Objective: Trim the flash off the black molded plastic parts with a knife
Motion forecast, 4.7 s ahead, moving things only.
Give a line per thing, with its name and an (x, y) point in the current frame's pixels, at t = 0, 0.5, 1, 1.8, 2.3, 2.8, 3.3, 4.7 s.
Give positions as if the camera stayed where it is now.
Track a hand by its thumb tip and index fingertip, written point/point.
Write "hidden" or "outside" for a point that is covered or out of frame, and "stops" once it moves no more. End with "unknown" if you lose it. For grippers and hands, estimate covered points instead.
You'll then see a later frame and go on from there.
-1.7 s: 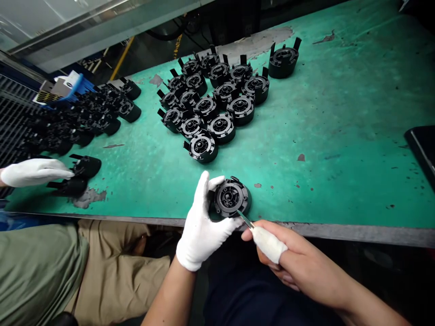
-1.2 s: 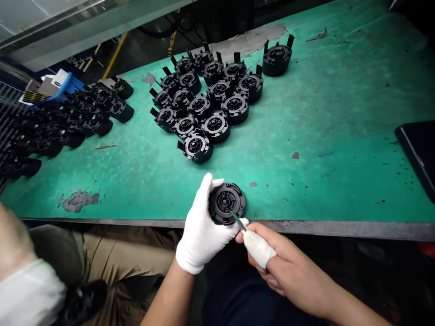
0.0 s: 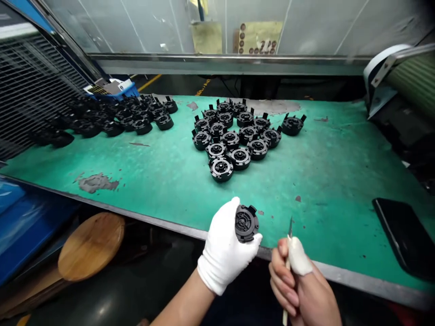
trimming knife: (290, 241) (272, 226) (258, 211) (263, 192) (273, 222) (287, 266) (271, 253) (272, 257)
round black plastic part with tabs: (245, 223) (237, 209) (237, 208) (238, 210) (258, 245) (257, 250) (257, 248) (260, 265)
left hand: (258, 234)/(239, 200) (245, 225)/(227, 186) (251, 219)/(233, 190) (251, 218)/(235, 191) (247, 227)/(248, 211) (262, 263)/(255, 235) (264, 264)/(253, 235) (267, 281)/(258, 236)
right hand: (291, 244)/(280, 264) (282, 236)/(268, 225) (276, 215)/(261, 211) (275, 198)/(265, 193) unknown

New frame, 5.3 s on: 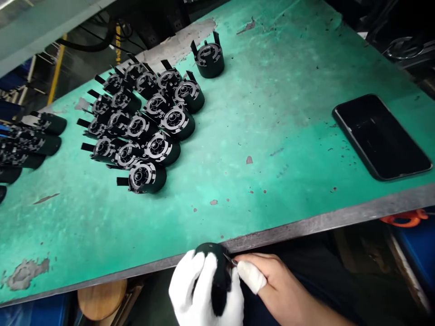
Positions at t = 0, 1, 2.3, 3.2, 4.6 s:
left hand: (223, 267)/(213, 257) (226, 264)/(217, 263) (228, 273)/(227, 278) (227, 267)/(229, 280) unknown
right hand: (241, 266)/(234, 282) (240, 261)/(239, 284) (240, 266)/(242, 285) (238, 259)/(252, 280) unknown

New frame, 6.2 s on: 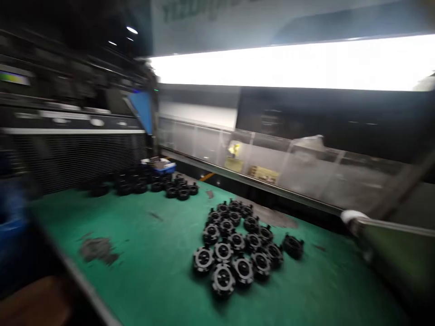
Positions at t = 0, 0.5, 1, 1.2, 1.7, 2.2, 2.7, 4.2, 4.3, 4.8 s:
round black plastic part with tabs: hidden (154, 216) (163, 198) (163, 198) (163, 198) (163, 198) (163, 198) hidden hidden hidden

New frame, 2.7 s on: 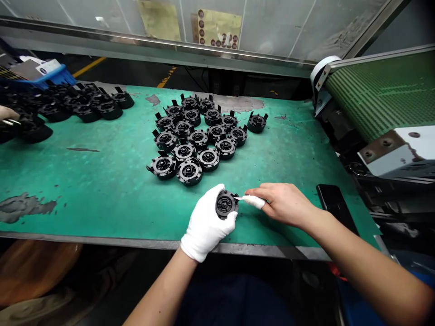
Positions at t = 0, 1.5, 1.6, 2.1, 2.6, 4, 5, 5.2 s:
trimming knife: (243, 197) (242, 206) (241, 208) (235, 212) (235, 212) (240, 205) (232, 217) (232, 216)
round black plastic part with tabs: (226, 205) (218, 212) (219, 213) stops
left hand: (231, 211)/(221, 185) (229, 229)/(216, 188) (234, 226)/(217, 189) (234, 223)/(219, 191) (234, 221)/(219, 191) (239, 225)/(224, 192) stops
right hand: (258, 201)/(243, 196) (260, 213)/(243, 204) (257, 215)/(242, 206) (252, 219)/(239, 212) (252, 219)/(238, 210) (254, 217)/(242, 207) (249, 222)/(237, 219) (248, 220)/(237, 219)

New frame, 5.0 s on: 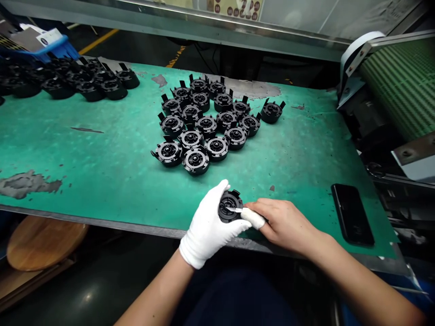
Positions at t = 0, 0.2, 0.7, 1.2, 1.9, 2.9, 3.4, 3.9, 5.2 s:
trimming knife: (239, 210) (239, 209) (239, 203) (239, 208) (243, 210) (241, 217) (244, 209) (250, 207) (245, 200)
left hand: (248, 222)/(224, 183) (248, 221)/(224, 182) (249, 217)/(225, 183) (250, 221)/(226, 184) (246, 217)/(228, 186) (248, 219)/(231, 186) stops
right hand: (257, 217)/(243, 213) (256, 216)/(243, 213) (254, 210)/(244, 205) (261, 211)/(248, 205) (258, 223)/(248, 222) (258, 227)/(252, 230) (265, 219)/(260, 223) (269, 217)/(254, 216) (263, 203)/(250, 199)

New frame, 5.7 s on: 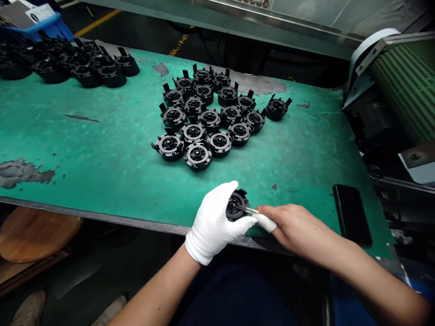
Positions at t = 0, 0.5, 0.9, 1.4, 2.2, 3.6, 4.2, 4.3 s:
trimming knife: (251, 211) (250, 217) (242, 217) (263, 188) (259, 203) (264, 205) (258, 205) (253, 205)
left hand: (253, 221)/(236, 185) (256, 225)/(237, 188) (254, 220)/(234, 189) (239, 244)/(237, 217) (254, 219)/(236, 181) (258, 220)/(241, 185) (257, 216)/(241, 186) (247, 209)/(236, 187)
right hand: (270, 225)/(257, 225) (271, 237)/(255, 227) (265, 238)/(254, 235) (251, 200)/(251, 193) (273, 214)/(258, 202) (281, 220)/(262, 207) (268, 226)/(251, 215) (260, 225)/(246, 210)

